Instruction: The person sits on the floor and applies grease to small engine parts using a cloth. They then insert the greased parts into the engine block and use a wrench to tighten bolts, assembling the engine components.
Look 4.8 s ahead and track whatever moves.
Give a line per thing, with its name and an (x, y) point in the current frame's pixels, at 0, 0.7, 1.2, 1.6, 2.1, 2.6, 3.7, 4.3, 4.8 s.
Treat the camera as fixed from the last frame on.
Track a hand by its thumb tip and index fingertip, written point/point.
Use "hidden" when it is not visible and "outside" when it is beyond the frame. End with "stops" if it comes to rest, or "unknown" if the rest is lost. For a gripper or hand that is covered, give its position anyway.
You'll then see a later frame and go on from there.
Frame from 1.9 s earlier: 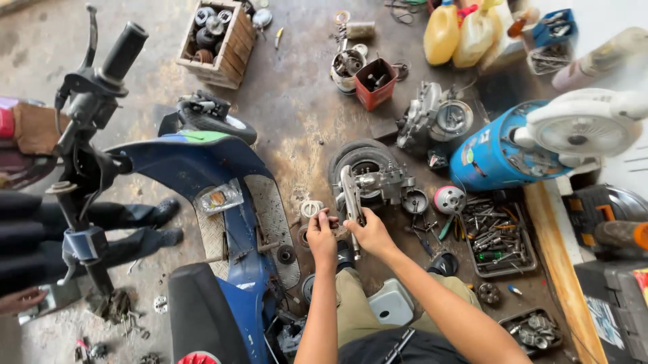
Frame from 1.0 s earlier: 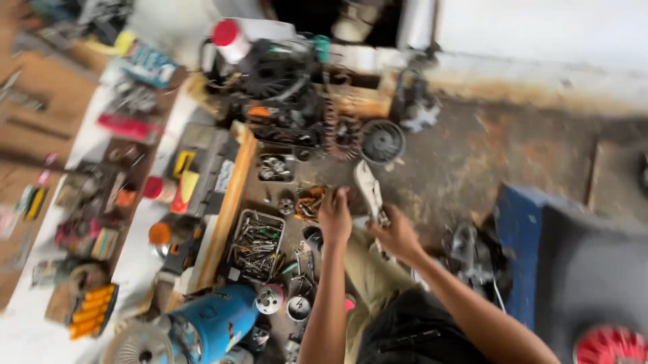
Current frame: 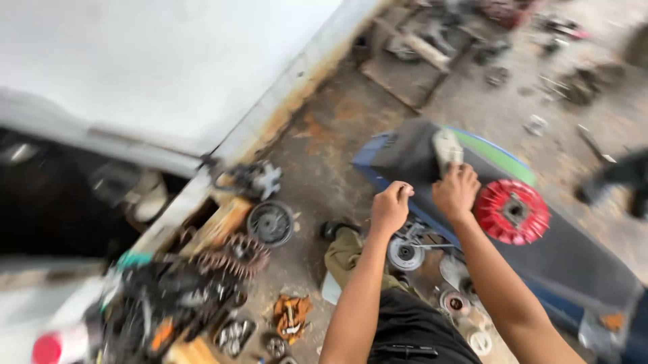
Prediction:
small dark metal plunger: (306, 317) outside outside outside outside hidden hidden hidden hidden
left hand: (408, 186)/(409, 188) outside outside outside outside outside outside outside/(386, 363) outside
right hand: (437, 182)/(455, 159) outside outside outside outside outside outside outside outside

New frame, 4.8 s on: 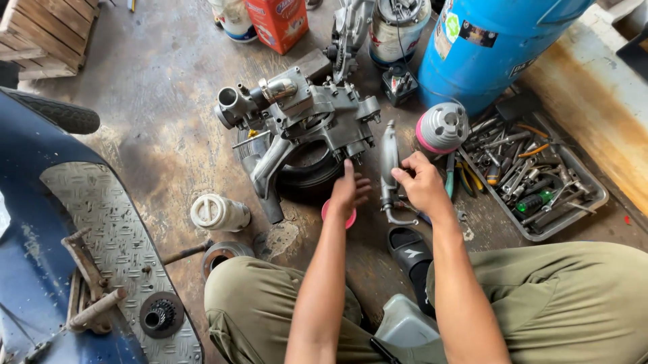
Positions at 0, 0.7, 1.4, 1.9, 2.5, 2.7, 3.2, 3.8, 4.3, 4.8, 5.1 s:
round gray metal clutch cover: (390, 162) (343, 172) (311, 180) (336, 176) (387, 205) (402, 194) (401, 205) (376, 185) (363, 178) (362, 181) (363, 185)
left hand: (347, 163)/(361, 175) (312, 167)/(322, 169) (303, 170)/(292, 173) (318, 171)/(319, 170) (372, 194)/(371, 184) (329, 162)/(334, 174) (387, 203)/(381, 190) (359, 176)/(356, 183) (348, 175)/(346, 182) (348, 172)/(339, 170) (347, 167)/(340, 165)
right hand: (394, 173)/(400, 170) (371, 182)/(365, 180) (352, 178)/(347, 173) (364, 155)/(359, 153) (393, 152)/(383, 155) (414, 145)/(405, 146) (411, 149)/(401, 153) (393, 141)/(384, 139) (372, 177)/(375, 160) (381, 171)/(385, 165) (381, 173)/(384, 167)

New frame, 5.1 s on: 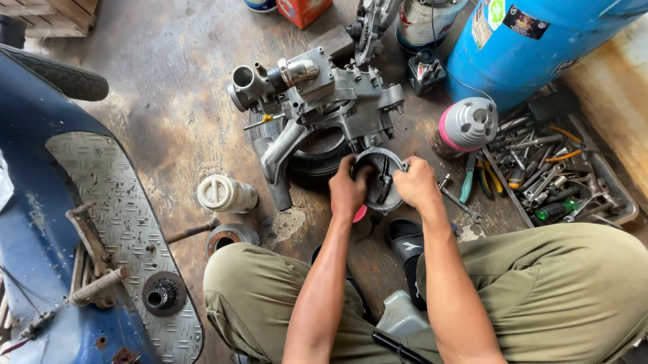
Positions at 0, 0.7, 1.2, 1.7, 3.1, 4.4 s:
round gray metal clutch cover: (379, 179) (381, 178) (382, 178) (343, 179) (277, 177) (275, 173)
left hand: (364, 159)/(355, 155) (365, 160)/(353, 145) (336, 151)/(341, 143) (320, 158)/(324, 167) (244, 165)/(258, 172) (243, 163)/(260, 173)
right hand: (399, 167)/(402, 161) (401, 171)/(402, 169) (402, 169)/(405, 168) (377, 157)/(374, 162) (310, 118)/(300, 126) (311, 117)/(301, 125)

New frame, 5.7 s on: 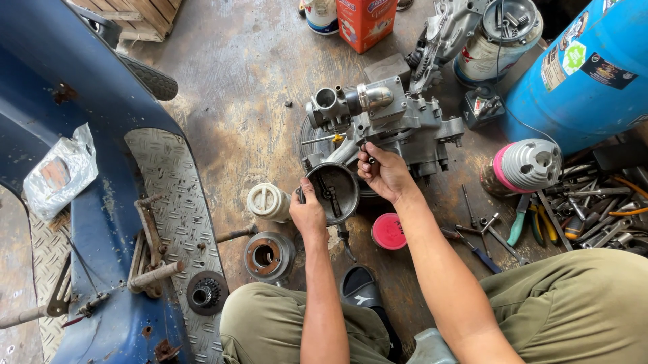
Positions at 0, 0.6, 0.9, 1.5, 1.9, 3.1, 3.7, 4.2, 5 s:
small dark bolt: (366, 148) (366, 147) (368, 149) (376, 159) hidden hidden (378, 160) hidden hidden

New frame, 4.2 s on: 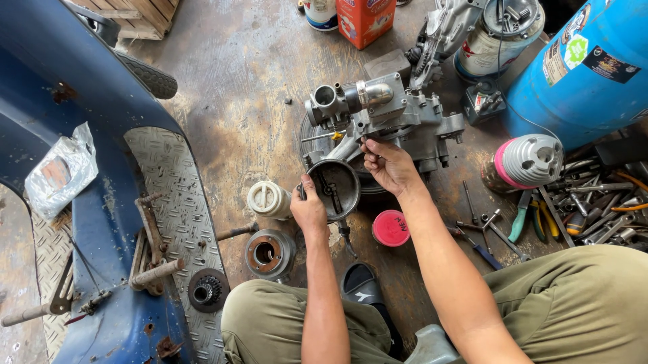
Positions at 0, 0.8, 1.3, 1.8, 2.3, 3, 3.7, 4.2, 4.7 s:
small dark bolt: (363, 144) (365, 143) (363, 145) (364, 142) (362, 149) (389, 193) (398, 211) (403, 224) (407, 215)
right hand: (372, 142)/(365, 141) (372, 144)/(369, 143) (369, 144)/(367, 143) (368, 145)/(368, 142) (366, 147)/(366, 146) (391, 192)/(390, 193) (387, 225)/(389, 218) (397, 227)/(396, 216) (410, 218)/(407, 212)

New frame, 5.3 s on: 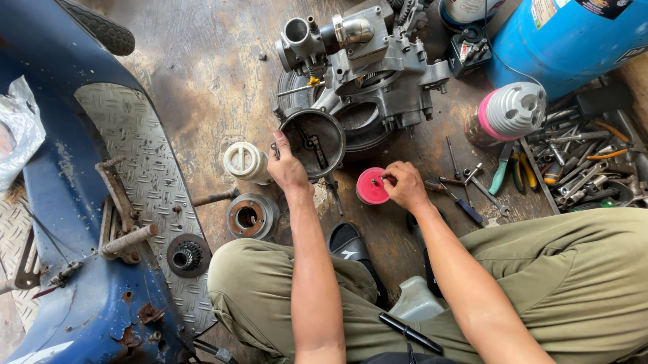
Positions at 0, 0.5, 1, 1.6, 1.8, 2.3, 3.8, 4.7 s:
right hand: (386, 180)/(386, 174) (391, 167)/(388, 162) (358, 99)/(342, 110) (352, 102)/(349, 106) (355, 101)/(348, 107) (355, 101)/(347, 107) (353, 102)/(350, 98) (355, 103)/(347, 103)

